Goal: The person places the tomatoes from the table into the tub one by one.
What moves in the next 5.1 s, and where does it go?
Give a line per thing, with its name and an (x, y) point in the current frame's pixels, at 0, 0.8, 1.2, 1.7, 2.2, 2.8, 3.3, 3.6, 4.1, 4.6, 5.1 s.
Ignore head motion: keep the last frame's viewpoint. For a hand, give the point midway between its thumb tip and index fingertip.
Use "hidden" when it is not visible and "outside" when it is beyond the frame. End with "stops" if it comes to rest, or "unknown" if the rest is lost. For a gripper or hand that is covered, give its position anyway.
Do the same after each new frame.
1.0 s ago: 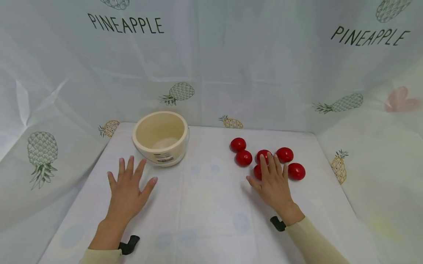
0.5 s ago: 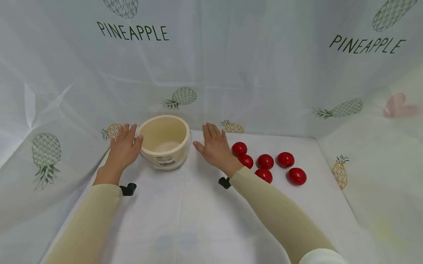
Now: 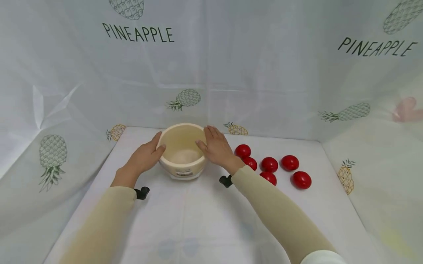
cream plastic tub: (183, 150) (202, 173) stops
red tomato: (268, 180) (268, 180) (268, 180) (268, 180) (266, 179) (266, 173) (242, 148) (211, 147) (193, 161) (190, 169) (192, 171)
left hand: (160, 138) (179, 159) (180, 159) unknown
right hand: (201, 134) (224, 162) (229, 162) (277, 178) (273, 184) (272, 177) (246, 151) (215, 150) (194, 164) (192, 171) (194, 173)

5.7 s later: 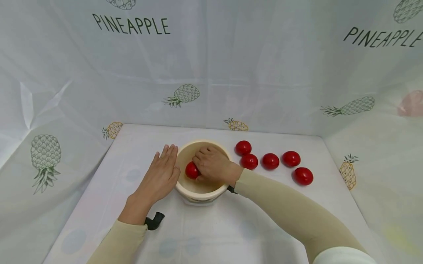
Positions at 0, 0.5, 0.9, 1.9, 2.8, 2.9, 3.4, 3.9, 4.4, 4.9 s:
red tomato: (193, 170) (199, 188) stops
red tomato: (249, 162) (249, 162) (249, 162) (248, 162) (250, 158) (248, 156) (217, 141) (192, 161) (192, 167) (194, 174)
right hand: (195, 172) (194, 163) (215, 148) (253, 164) (255, 160) (254, 156) (221, 142) (193, 163) (194, 168) (193, 164)

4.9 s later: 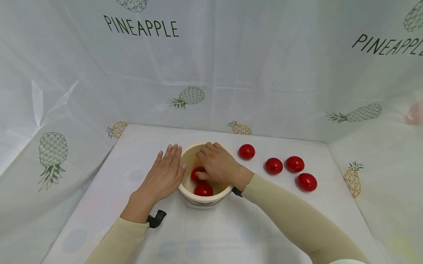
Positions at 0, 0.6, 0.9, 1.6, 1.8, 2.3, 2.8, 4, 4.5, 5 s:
red tomato: (247, 152) (247, 152) (247, 152) (245, 152) (245, 152) (246, 154) (246, 152) (202, 161) (203, 161) (206, 160)
right hand: (197, 166) (233, 138) (254, 145) (251, 155) (250, 155) (252, 156) (253, 154) (206, 162) stops

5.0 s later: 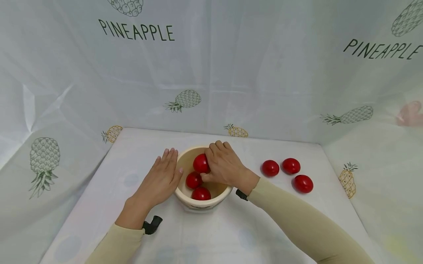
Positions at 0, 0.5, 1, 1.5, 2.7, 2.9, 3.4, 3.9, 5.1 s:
red tomato: (202, 164) (213, 185) stops
red tomato: (303, 183) (303, 183) (303, 183) (303, 183) (303, 183) (303, 183) (305, 179) (291, 166) (220, 146)
right hand: (206, 165) (206, 165) (206, 163) (242, 154) (309, 187) (309, 188) (313, 184) (299, 169) (221, 147)

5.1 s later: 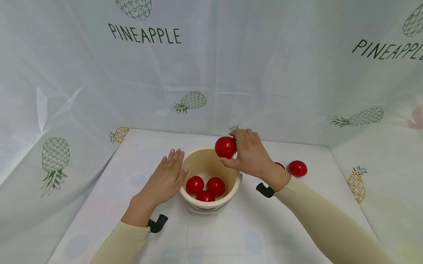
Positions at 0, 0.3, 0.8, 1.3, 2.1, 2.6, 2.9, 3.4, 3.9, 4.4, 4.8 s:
red tomato: (225, 147) (213, 156) (206, 165) (210, 174) stops
red tomato: (279, 167) (279, 167) (279, 167) (279, 167) (279, 167) (279, 167) (279, 167) (276, 170) (274, 167) (268, 157) (235, 151)
right hand: (227, 149) (214, 158) (207, 166) (208, 167) (225, 152) (280, 159) (287, 174) (283, 175) (279, 171) (275, 159) (240, 154)

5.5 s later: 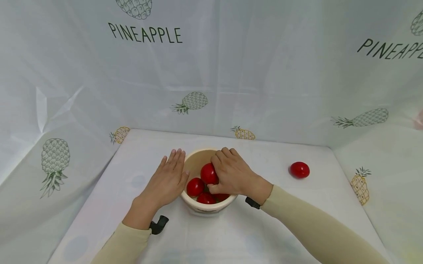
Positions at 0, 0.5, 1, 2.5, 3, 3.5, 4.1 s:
red tomato: (210, 174) (210, 174) (210, 179) (207, 187) stops
right hand: (214, 175) (214, 177) (212, 178) (292, 152) (308, 167) (306, 175) (303, 173)

